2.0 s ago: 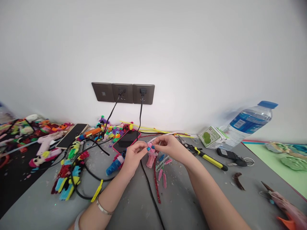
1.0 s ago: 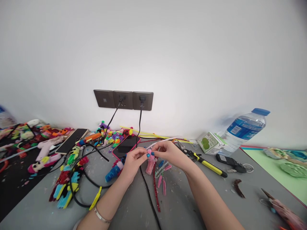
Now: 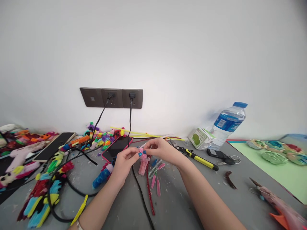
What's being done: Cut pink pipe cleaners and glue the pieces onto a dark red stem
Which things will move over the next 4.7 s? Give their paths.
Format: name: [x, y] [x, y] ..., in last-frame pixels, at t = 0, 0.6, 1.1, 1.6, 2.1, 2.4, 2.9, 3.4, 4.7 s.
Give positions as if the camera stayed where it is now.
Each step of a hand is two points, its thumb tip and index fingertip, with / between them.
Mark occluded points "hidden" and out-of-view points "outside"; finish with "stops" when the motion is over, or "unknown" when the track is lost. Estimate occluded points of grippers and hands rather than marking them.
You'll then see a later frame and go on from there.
left hand: [142, 153]/[141, 154] [144, 154]/[143, 154] [144, 154]/[142, 154] [144, 155]/[142, 154] [144, 153]/[143, 153] [144, 152]/[141, 152] [144, 155]/[142, 151] [142, 151]/[139, 152] [142, 152]/[142, 147]

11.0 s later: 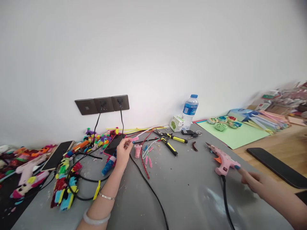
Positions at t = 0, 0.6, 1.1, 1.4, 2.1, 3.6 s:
pink hot glue gun: [224, 160] [186, 141] [156, 127] [157, 135] [156, 140] [155, 138]

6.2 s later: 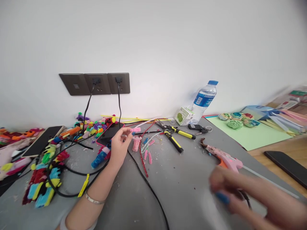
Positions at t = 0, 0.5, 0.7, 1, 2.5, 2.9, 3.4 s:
short pink pipe cleaner piece: [146, 155] [146, 155] [146, 155] [146, 155] [142, 130] [140, 131] [140, 133]
left hand: [132, 133]/[132, 131] [132, 133]/[132, 131] [132, 133]/[132, 132] [132, 134]/[132, 132] [137, 135]/[136, 133] [138, 134]/[137, 133] [138, 133]/[137, 133]

